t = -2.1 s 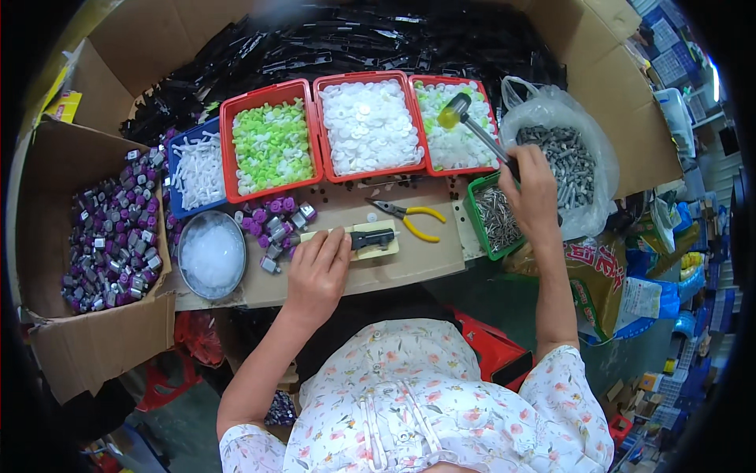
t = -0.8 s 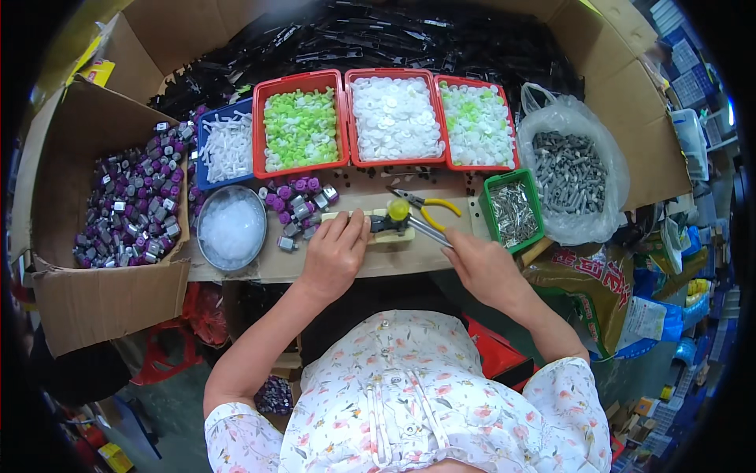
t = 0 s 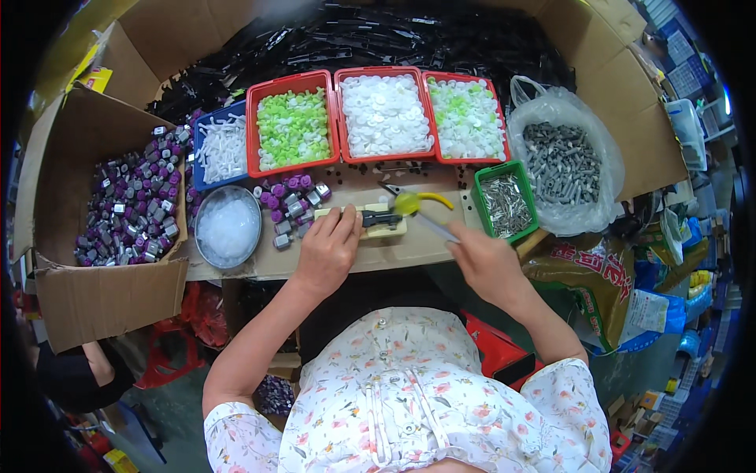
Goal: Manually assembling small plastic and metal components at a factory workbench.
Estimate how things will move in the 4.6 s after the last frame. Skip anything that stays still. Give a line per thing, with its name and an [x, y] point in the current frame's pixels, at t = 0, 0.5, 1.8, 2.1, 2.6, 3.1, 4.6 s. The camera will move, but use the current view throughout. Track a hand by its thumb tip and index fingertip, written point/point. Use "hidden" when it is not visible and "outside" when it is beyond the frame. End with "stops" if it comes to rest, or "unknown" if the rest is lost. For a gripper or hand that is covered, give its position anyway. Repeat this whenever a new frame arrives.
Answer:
yellow-faced mallet with black grip: [438, 229] [422, 231] [407, 217] [414, 217] [432, 235] [475, 182] [499, 137]
black plastic gearbox assembly: [369, 219] [369, 219] [369, 219] [369, 219] [369, 219] [369, 219] [352, 221]
left hand: [355, 234]/[357, 216] [356, 232]/[357, 213] [373, 251]/[373, 231] [362, 241]/[359, 224] [362, 242]/[361, 225] [358, 240]/[359, 224] [359, 225]/[359, 201]
right hand: [456, 243]/[456, 221] [436, 248]/[437, 231] [425, 233]/[421, 209] [433, 238]/[428, 213] [449, 252]/[444, 230] [483, 200]/[486, 187] [434, 223]/[435, 215]

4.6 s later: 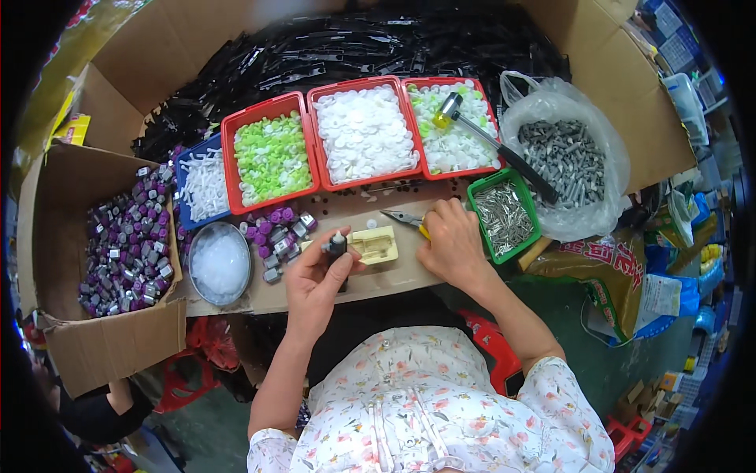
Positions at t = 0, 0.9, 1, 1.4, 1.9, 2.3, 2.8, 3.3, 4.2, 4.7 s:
yellow-handled pliers: [417, 222] [400, 267] [405, 274] [409, 293] [408, 244] [409, 222] [409, 226] [404, 222] stops
black plastic gearbox assembly: [338, 254] [344, 272] [347, 275] [348, 325] [297, 342] hidden hidden hidden hidden hidden
black plastic housing half: hidden hidden hidden hidden hidden hidden hidden [187, 95] [338, 249] [340, 250]
left hand: [346, 256]/[346, 229] [357, 274]/[359, 259] [359, 277]/[363, 268] [347, 297]/[368, 314] [314, 342]/[318, 339] [255, 249]/[255, 242] [225, 112]/[221, 105] [166, 104]/[166, 97] [315, 271]/[308, 260] [289, 285]/[284, 273]
right hand: [429, 240]/[430, 231] [426, 285]/[421, 274] [427, 290]/[424, 280] [435, 296]/[431, 294] [430, 266]/[419, 251] [432, 245]/[426, 226] [419, 255]/[421, 228] [417, 241]/[413, 211] [380, 261]/[368, 251] [375, 260]/[371, 256]

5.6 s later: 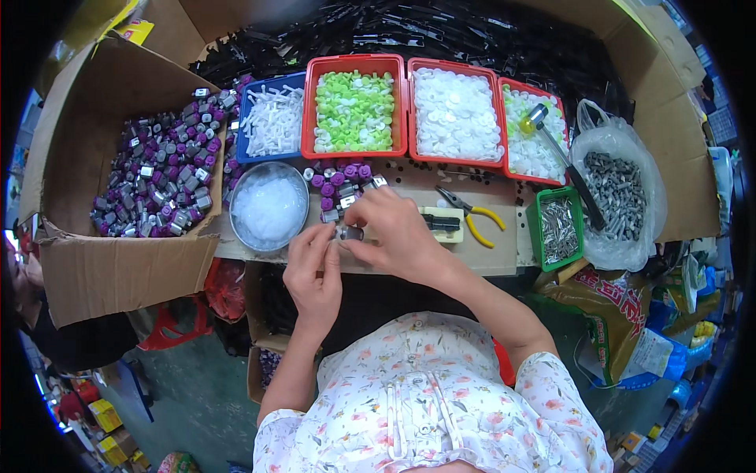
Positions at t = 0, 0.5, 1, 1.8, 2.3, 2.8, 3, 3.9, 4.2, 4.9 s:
small silver motor with purple cap: [347, 233] [386, 246] [384, 219] stops
small white plastic gear: hidden hidden hidden hidden hidden hidden hidden [443, 220] [438, 220] [407, 225]
left hand: [334, 246]/[333, 226] [375, 251]/[386, 238] [365, 243]/[358, 222] [381, 234]/[383, 213] [353, 136]/[357, 131] [355, 135]/[358, 130] [355, 131]/[356, 128] [425, 216]/[438, 216] [420, 222]/[432, 222] [385, 246]/[382, 236]
right hand: [355, 242]/[358, 226] [394, 250]/[391, 228] [396, 232]/[397, 214] [537, 217]/[542, 206] [564, 227]/[567, 225] [564, 223]/[567, 218] [557, 218]/[559, 213] [454, 223]/[457, 216] [442, 226]/[448, 213] [419, 226]/[418, 218]

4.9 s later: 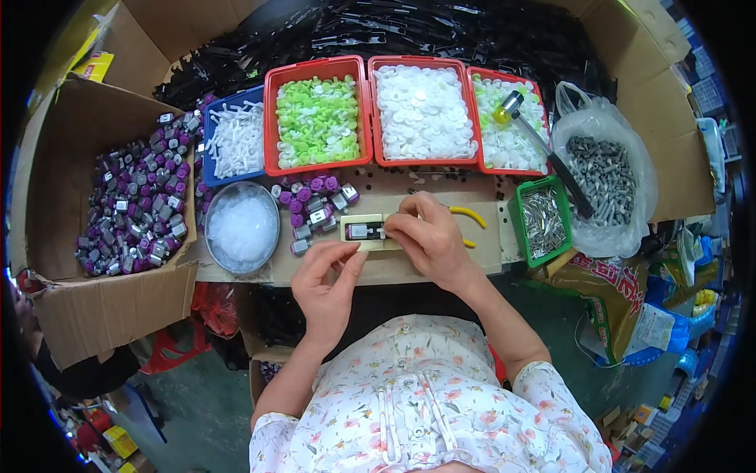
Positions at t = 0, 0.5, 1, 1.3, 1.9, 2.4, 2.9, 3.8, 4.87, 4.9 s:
flat white plastic gear: hidden hidden hidden hidden hidden hidden [420, 144] [430, 208] [415, 218] [416, 216]
left hand: [361, 257]/[357, 246] [374, 257]/[375, 239] [379, 256]/[379, 237] [376, 254]/[378, 236] [384, 218]/[378, 210] [399, 121]/[394, 120] [419, 140]/[419, 146] [425, 199]/[426, 200] [405, 212]/[409, 212] [404, 213]/[409, 212]
right hand: [395, 232]/[392, 225] [388, 233]/[385, 224] [389, 231]/[388, 222] [388, 231]/[387, 222] [543, 211]/[547, 204] [545, 214]/[549, 214] [498, 202]/[500, 199] [434, 218]/[447, 210] [421, 218]/[428, 212] [421, 219]/[426, 212]

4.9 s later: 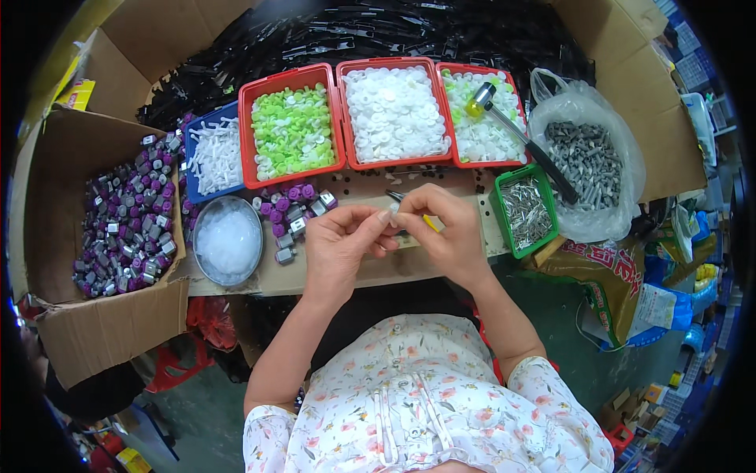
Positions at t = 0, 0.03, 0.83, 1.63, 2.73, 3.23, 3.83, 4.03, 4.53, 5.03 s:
flat white plastic gear: [392, 219] [393, 216] [379, 232] [363, 237] [364, 233] hidden hidden hidden hidden hidden
left hand: [382, 214]/[387, 213] [381, 215]/[387, 213] [374, 238]/[374, 213] [365, 261]/[361, 243] [358, 262]/[365, 241] [361, 257]/[367, 240] [356, 267]/[365, 248] [358, 267]/[367, 248] [444, 189]/[450, 172] [475, 152]/[481, 150]
right hand: [399, 219]/[404, 212] [398, 219]/[404, 212] [387, 234]/[390, 227] [375, 238]/[375, 231] [378, 240]/[376, 233] [383, 240]/[374, 231] [400, 239]/[388, 219] [390, 246]/[371, 229] [533, 212]/[537, 202] [531, 209]/[534, 207]

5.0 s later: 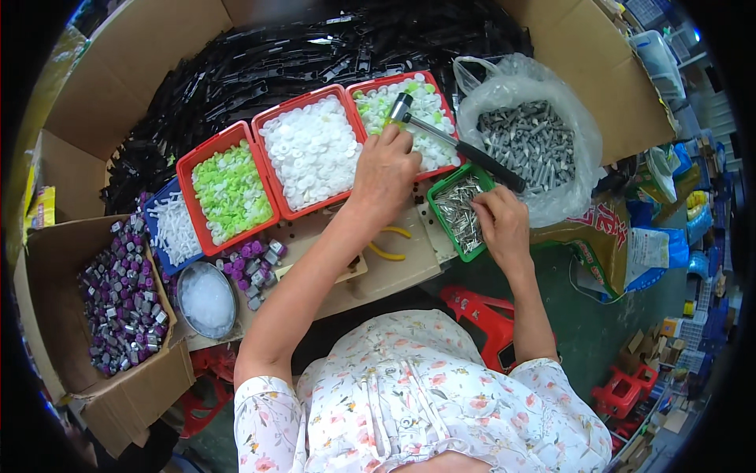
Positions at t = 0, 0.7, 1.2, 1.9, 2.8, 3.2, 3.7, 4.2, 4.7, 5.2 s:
small white plastic cog: hidden [369, 191] [368, 219] [346, 251] [320, 272] stops
left hand: [407, 164]/[413, 160] [368, 192]/[369, 185] [368, 223]/[369, 213] [351, 269]/[341, 243] [326, 296]/[321, 281] [331, 291]/[327, 277] [327, 286]/[324, 277] [325, 286]/[324, 277] [330, 290]/[325, 279] [182, 236]/[177, 228]
right hand: [478, 205]/[481, 203] [398, 205]/[399, 199] [381, 225]/[382, 219] [364, 256]/[359, 248] [339, 271]/[332, 266] [340, 273]/[334, 268] [401, 270]/[398, 261] [392, 235]/[389, 226] [516, 138]/[509, 128] [525, 117]/[525, 113]

